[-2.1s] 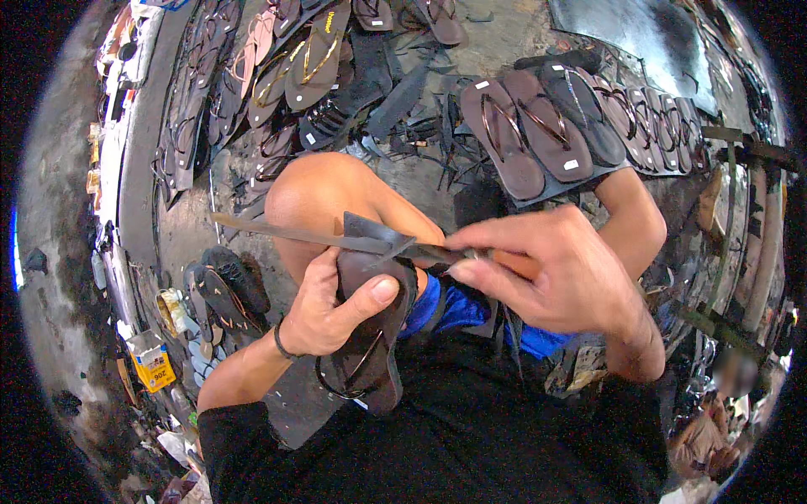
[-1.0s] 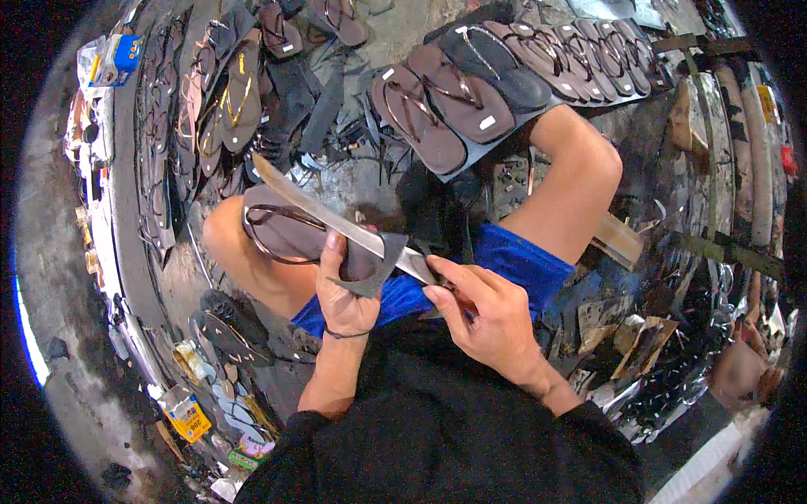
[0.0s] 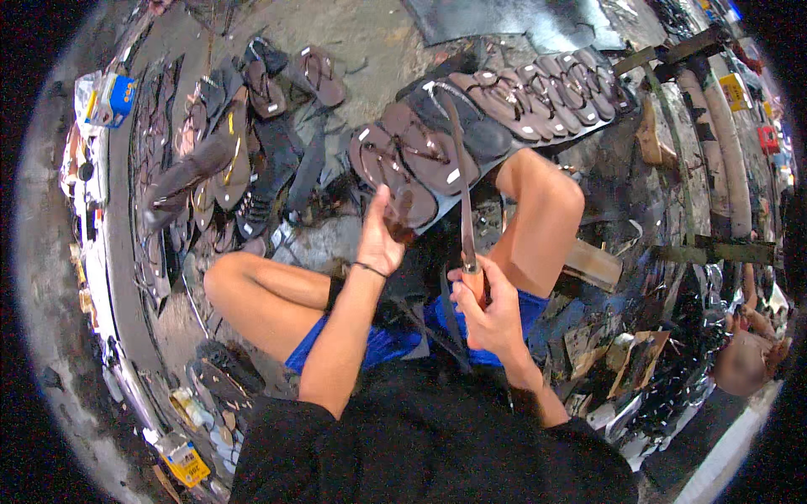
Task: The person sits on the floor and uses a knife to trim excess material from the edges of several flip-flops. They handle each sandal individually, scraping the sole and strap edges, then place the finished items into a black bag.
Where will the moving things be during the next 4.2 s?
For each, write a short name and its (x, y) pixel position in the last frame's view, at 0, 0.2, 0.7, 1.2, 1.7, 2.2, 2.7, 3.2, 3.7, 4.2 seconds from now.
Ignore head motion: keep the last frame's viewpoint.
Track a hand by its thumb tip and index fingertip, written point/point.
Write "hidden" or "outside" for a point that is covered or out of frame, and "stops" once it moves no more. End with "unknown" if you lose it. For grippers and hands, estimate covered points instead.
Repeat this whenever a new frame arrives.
long knife with wooden handle: (465, 208) (474, 232) (422, 222) (418, 200) (408, 177) (376, 51) (327, 168) (331, 325) (287, 225) (298, 249)
brown flip-flop: (192, 176) (241, 216) stops
brown flip-flop: (391, 176) (384, 150) (349, 145) (367, 168) (365, 173) (308, 213) (296, 233) (285, 280) (296, 292) (287, 325)
brown flip-flop: (429, 149) (434, 132) (408, 125) (415, 142) stops
black flip-flop with silver strap: (463, 122) (472, 115) (450, 110) (450, 119) stops
left hand: (381, 187)/(397, 189) (399, 154)/(412, 161) (355, 152)/(376, 162) (374, 179)/(398, 188) (373, 183)/(396, 192) (338, 253)/(340, 234) (302, 252)/(330, 254) (287, 310)/(312, 309) (292, 312)/(330, 315) (211, 279)/(224, 263)
right hand: (457, 286)/(465, 255) (467, 298)/(478, 272) (435, 276)/(444, 262) (416, 230)/(427, 221) (407, 203)/(415, 194) (351, 89)/(350, 110) (362, 231)/(347, 240) (401, 354)/(390, 326) (315, 248)/(312, 221) (376, 303)/(362, 275)

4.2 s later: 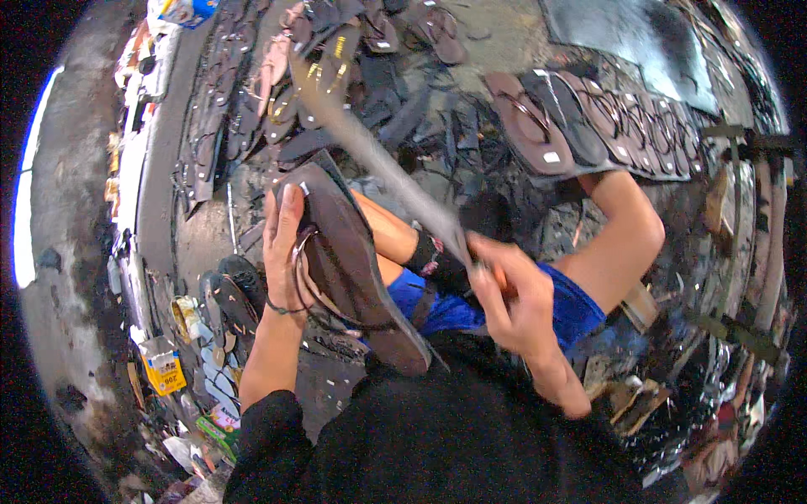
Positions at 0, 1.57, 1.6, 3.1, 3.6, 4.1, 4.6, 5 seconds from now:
long knife with wooden handle: (406, 189) (380, 294) (374, 291) (410, 250) (408, 263) (396, 272) (356, 274) (432, 185)
brown flip-flop: (353, 267) (380, 349) (380, 348) (365, 282) (358, 308) (382, 341) (374, 343) (359, 239)
left hand: (284, 194)/(301, 180) (381, 325)/(381, 285) (385, 329)/(386, 289) (388, 302)/(395, 277) (293, 218)/(327, 215) (374, 280)/(386, 239) (419, 319)/(424, 269) (360, 261)/(404, 241)
right hand: (473, 272)/(470, 238) (485, 322)/(475, 289) (476, 320)/(465, 286) (439, 276)/(441, 258) (477, 321)/(480, 295) (498, 320)/(500, 282) (441, 291)/(407, 251) (473, 269)/(473, 202)

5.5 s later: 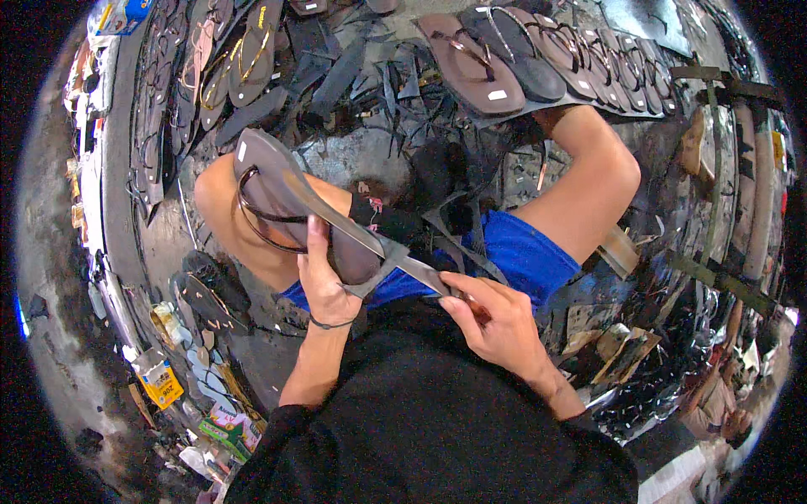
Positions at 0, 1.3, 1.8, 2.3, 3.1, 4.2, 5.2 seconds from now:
long knife with wooden handle: (378, 246) (484, 146) (456, 127) (426, 102) (412, 128) (330, 252) (321, 92)
brown flip-flop: (306, 212) (222, 12) stops
brown flip-flop: (470, 64) (390, 58) (398, 78) (402, 100) (176, 249) (259, 285) (254, 211)
black flip-flop with silver strap: (513, 53) (444, 38) (453, 54) (455, 71) (460, 76) stops
rubber sheet with row of brown flip-flops: (599, 66) (575, 59) (572, 64) (568, 66) stops
left hand: (308, 227)/(323, 205) (394, 72)/(397, 73) (401, 97)/(408, 94) (400, 118)/(412, 114) (117, 290)/(105, 256) (227, 233)/(228, 191) (306, 355)/(270, 256)
right hand: (447, 303)/(450, 278) (480, 230)/(490, 206) (464, 195)/(480, 190) (435, 149)/(436, 134) (439, 185)/(435, 151) (428, 300)/(421, 267) (403, 215)/(368, 140)

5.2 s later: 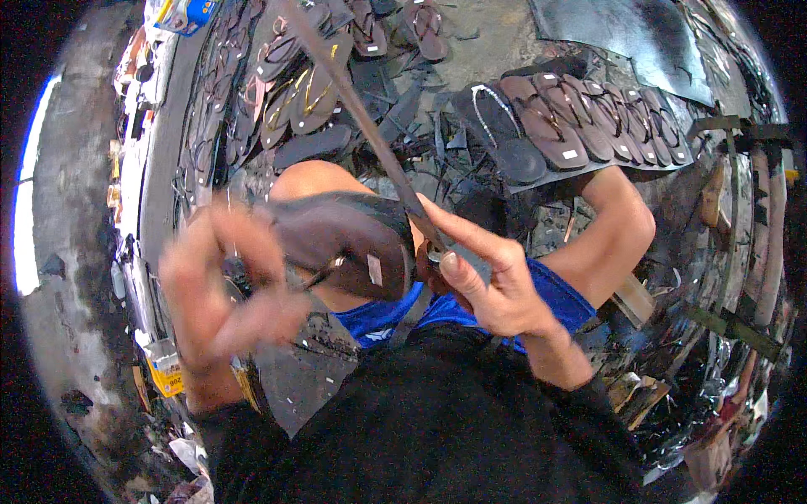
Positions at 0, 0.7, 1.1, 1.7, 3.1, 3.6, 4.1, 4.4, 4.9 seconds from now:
long knife with wooden handle: (385, 157) (436, 280) (385, 271) (336, 180) (349, 265) (397, 179) (413, 269) (526, 215) (514, 212)
brown flip-flop: (328, 246) (334, 229) (334, 258) (348, 265) (374, 340) (348, 227) (349, 251) (251, 124) (298, 70)
black flip-flop with silver strap: (501, 134) (501, 134) (501, 134) (501, 134) (501, 134) (501, 134) (501, 134) (501, 134) (449, 108)
rubber sheet with row of brown flip-flops: (595, 121) (595, 121) (595, 121) (595, 121) (595, 121) (595, 121) (595, 121) (595, 121) (574, 122)
left hand: (356, 361)/(334, 282) (348, 243)/(362, 227) (328, 274)/(346, 263) (334, 277)/(362, 269) (376, 298)/(382, 255) (346, 224)/(378, 208) (368, 252)/(390, 252) (277, 141)/(317, 109) (452, 112)/(465, 131)
right hand: (443, 260)/(419, 198) (486, 332)/(490, 308) (427, 310)/(419, 285) (371, 221)/(371, 192) (411, 283)/(411, 255) (451, 252)/(444, 201) (453, 314)/(459, 290) (515, 259)/(523, 231) (507, 281)/(516, 262)

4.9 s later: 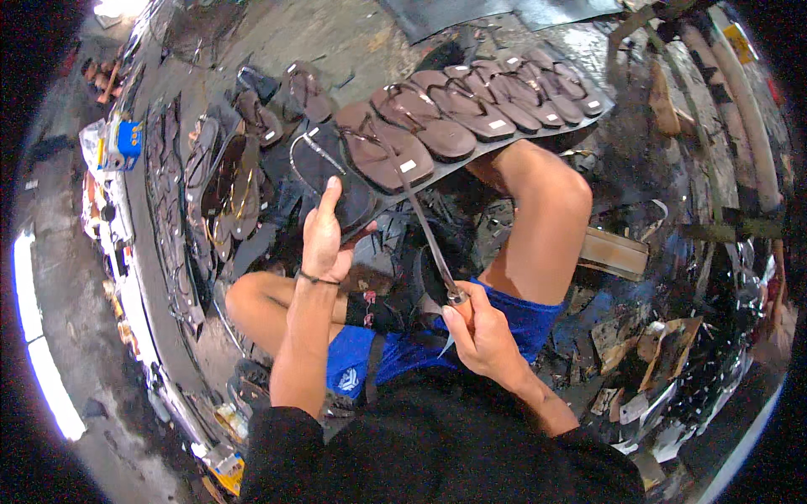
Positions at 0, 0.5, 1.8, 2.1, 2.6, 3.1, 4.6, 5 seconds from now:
long knife with wooden handle: (431, 242) (392, 214) (345, 339) (332, 334) (291, 238) (298, 341) (311, 324) (302, 350)
black flip-flop with silver strap: (330, 174) (346, 199) (291, 313) (296, 325) (303, 322) (293, 339) (291, 372) (310, 384)
left hand: (333, 177)/(355, 186) (353, 210)/(375, 215) (289, 338)/(314, 332) (296, 346)/(318, 339) (311, 349)/(326, 338) (233, 329)/(235, 303) (231, 333)/(233, 311) (260, 349)/(248, 324)
right hand: (447, 312)/(454, 288) (412, 261)/(427, 247) (419, 378)/(411, 351) (392, 356)/(379, 333) (324, 291)/(340, 283) (359, 379)/(363, 356) (382, 352)/(372, 329) (370, 370)/(360, 345)

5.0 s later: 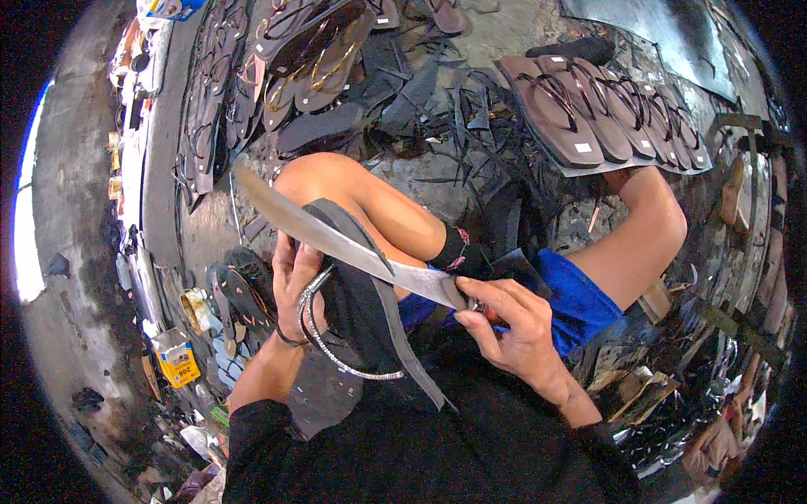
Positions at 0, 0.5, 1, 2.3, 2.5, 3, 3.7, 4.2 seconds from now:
long knife with wooden handle: (378, 265) (484, 134) (493, 256) (410, 294) (405, 281) (397, 270) (394, 132) (462, 260)
black flip-flop with silver strap: (363, 309) (313, 227) (400, 176) (358, 319) (366, 324) (377, 327) (349, 227) (387, 209)
left hand: (313, 246)/(306, 208) (235, 228)/(235, 186) (417, 186)/(429, 172) (290, 229)/(314, 216) (321, 257)/(342, 232) (376, 275)/(361, 216) (412, 391)/(430, 335) (382, 205)/(407, 198)
right hand: (458, 314)/(463, 282) (511, 187)/(498, 161) (519, 330)/(530, 307) (477, 335)/(480, 308) (480, 325)/(490, 296) (509, 318)/(509, 275) (476, 228)/(448, 175) (506, 326)/(520, 301)

